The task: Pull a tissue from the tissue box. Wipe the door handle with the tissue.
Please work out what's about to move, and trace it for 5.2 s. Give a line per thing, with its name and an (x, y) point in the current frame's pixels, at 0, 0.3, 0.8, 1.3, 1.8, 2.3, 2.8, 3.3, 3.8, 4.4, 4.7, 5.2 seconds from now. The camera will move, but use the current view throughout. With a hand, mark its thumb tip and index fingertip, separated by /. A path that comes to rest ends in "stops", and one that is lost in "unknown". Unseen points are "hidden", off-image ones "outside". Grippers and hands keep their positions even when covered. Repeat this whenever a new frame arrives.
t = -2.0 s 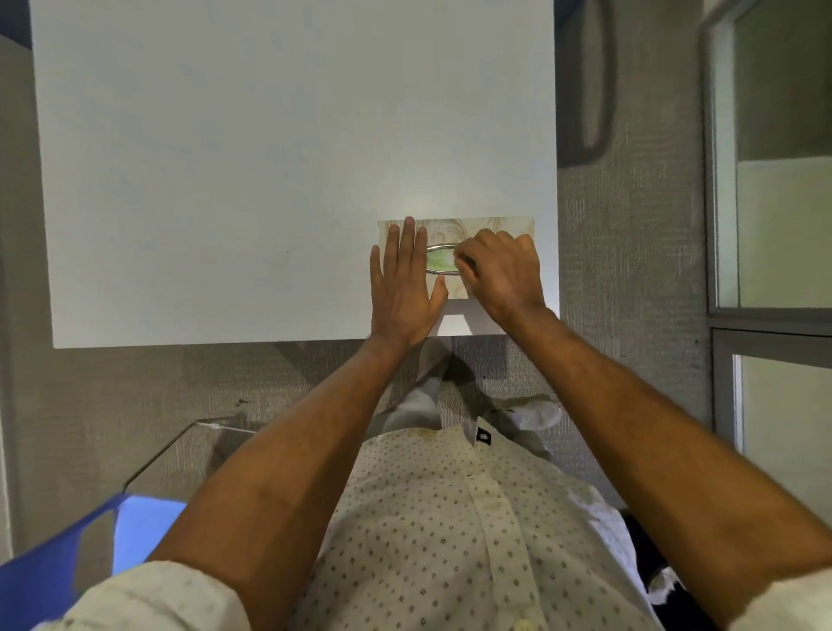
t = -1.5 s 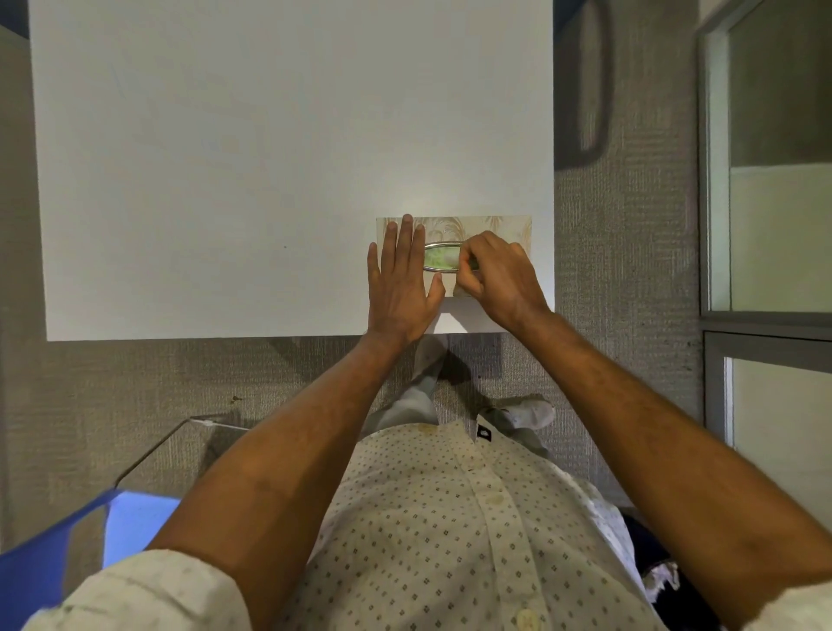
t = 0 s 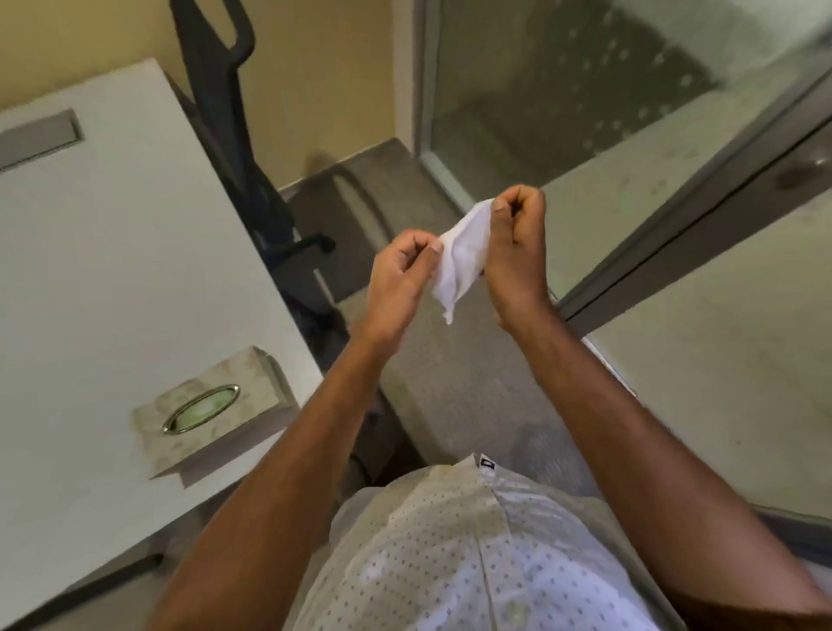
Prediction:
white tissue: (463, 255) (692, 219) outside outside outside outside outside outside outside outside outside outside
left hand: (453, 245)/(463, 255) (685, 184)/(685, 199) outside outside outside outside outside outside outside outside outside outside
right hand: (521, 207)/(517, 208) (760, 185)/(734, 204) outside outside outside outside outside outside outside outside outside outside

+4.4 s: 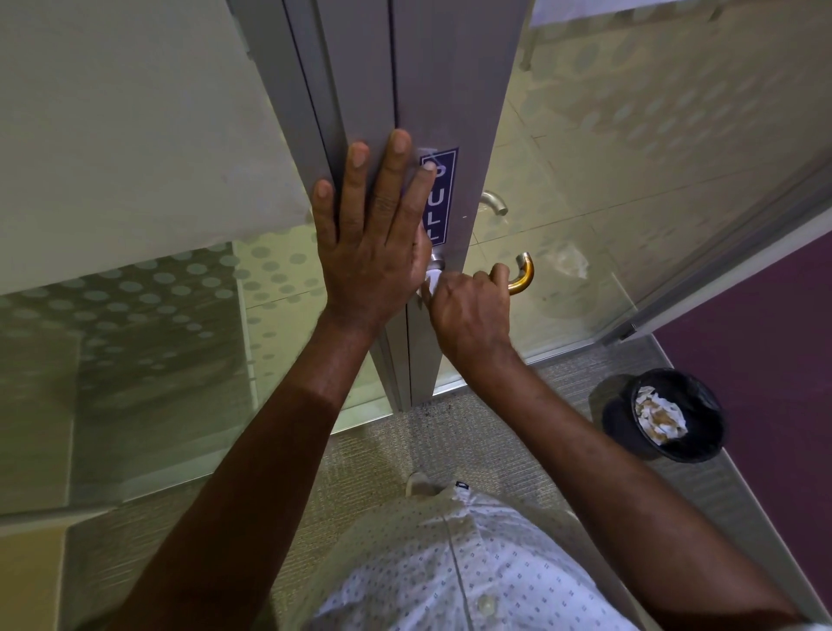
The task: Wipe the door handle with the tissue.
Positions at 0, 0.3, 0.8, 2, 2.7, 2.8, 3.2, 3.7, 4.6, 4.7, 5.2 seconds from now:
white tissue: (433, 280) (427, 294) (458, 310) (450, 321) hidden hidden hidden hidden (461, 297) (463, 301) hidden
right hand: (441, 287)/(447, 295) (452, 299)/(452, 292) (480, 307)/(470, 288) (455, 319)/(465, 285) (460, 307)/(459, 298) (452, 306)/(459, 297) (481, 302)/(474, 294) (463, 298)/(473, 294) (444, 295)/(476, 296) (447, 298)/(475, 295) (453, 295)/(479, 293)

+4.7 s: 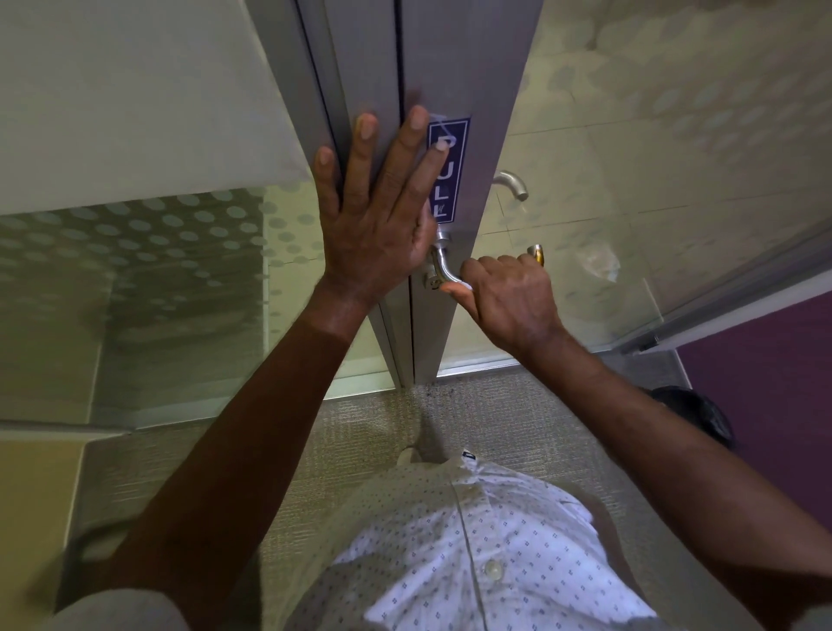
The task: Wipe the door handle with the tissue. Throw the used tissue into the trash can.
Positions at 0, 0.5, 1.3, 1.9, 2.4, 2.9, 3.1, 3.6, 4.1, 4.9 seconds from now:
white tissue: (464, 285) hidden hidden hidden (506, 288) (518, 275) (521, 263) (509, 286) (529, 304) (736, 381)
left hand: (419, 181)/(420, 122) (415, 182)/(413, 124) (411, 180)/(407, 123) (415, 179)/(409, 123) (416, 178)/(409, 122) (414, 181)/(409, 123) (411, 180)/(408, 122) (415, 189)/(420, 130) (425, 199)/(429, 140) (721, 351)/(747, 323)
right hand: (447, 280)/(479, 281) (454, 277)/(484, 279) (486, 279)/(502, 271) (494, 271)/(506, 273) (499, 258)/(513, 277) (525, 245)/(520, 270) (538, 238)/(516, 256) (546, 263)/(500, 271) (537, 298)/(524, 309) (751, 394)/(736, 373)

